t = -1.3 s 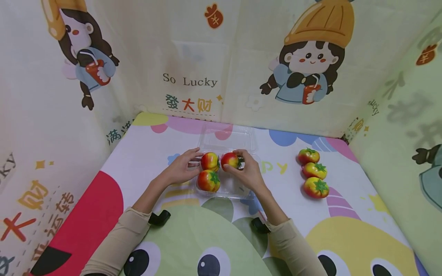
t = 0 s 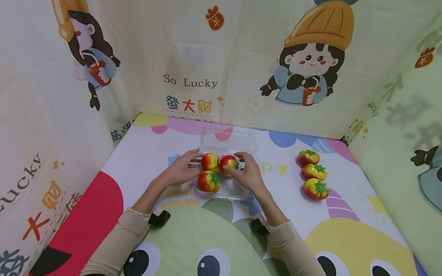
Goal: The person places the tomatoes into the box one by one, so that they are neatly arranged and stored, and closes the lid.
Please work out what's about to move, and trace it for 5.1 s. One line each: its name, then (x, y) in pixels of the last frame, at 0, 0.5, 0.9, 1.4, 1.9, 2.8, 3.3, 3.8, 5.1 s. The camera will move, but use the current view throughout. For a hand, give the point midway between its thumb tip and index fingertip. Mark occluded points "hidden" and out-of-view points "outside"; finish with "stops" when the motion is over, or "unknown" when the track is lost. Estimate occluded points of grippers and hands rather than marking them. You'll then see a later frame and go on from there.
right hand: (230, 162) (237, 161) (245, 162) (252, 166) (262, 171) (279, 172) (291, 172) (301, 174) (311, 186)

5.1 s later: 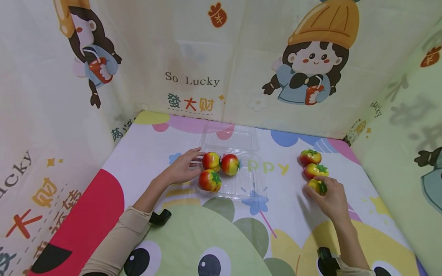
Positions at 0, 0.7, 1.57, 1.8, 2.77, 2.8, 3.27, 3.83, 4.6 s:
red and yellow tomato: (317, 187) (316, 188) (313, 188) (311, 187) (302, 179) (301, 179) (297, 175) (290, 172) (278, 170)
right hand: (313, 186) (313, 191) (311, 190) (310, 189) (301, 180) (301, 180) (296, 177) (289, 174) (277, 173)

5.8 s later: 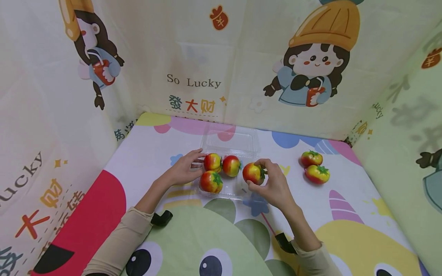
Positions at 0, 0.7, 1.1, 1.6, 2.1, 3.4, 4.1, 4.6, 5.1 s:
red and yellow tomato: (253, 174) (239, 180) (234, 183) stops
right hand: (252, 177) (237, 182) (232, 184) (232, 183) (232, 183) (249, 177) (263, 176) (272, 172) (281, 171)

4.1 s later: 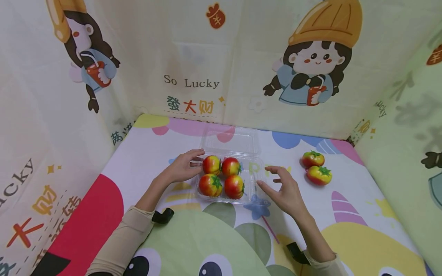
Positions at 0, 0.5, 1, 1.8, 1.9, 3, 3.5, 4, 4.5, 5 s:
right hand: (263, 178) (273, 175) (281, 173) (297, 172) (300, 172) (318, 171) (319, 171) (317, 173) (318, 177) (320, 179)

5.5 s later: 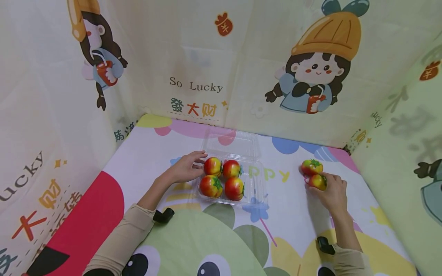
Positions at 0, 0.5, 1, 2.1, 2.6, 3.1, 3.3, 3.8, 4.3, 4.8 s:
red and yellow tomato: (317, 182) (316, 180) (313, 179) (298, 173) (291, 172) (284, 170) (280, 169) (269, 167) (259, 168) (254, 169)
right hand: (319, 183) (318, 181) (313, 179) (299, 173) (293, 172) (285, 169) (282, 167) (270, 166) (260, 166) (254, 169)

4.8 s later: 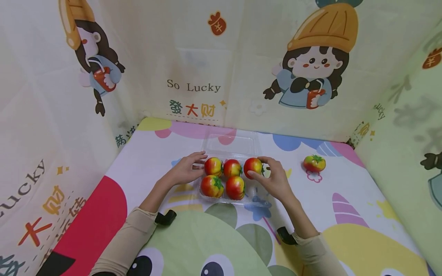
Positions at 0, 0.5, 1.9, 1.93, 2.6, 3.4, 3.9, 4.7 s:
right hand: (253, 167) (250, 171) (264, 172) (265, 172) (275, 171) (287, 170) (295, 168) (307, 165)

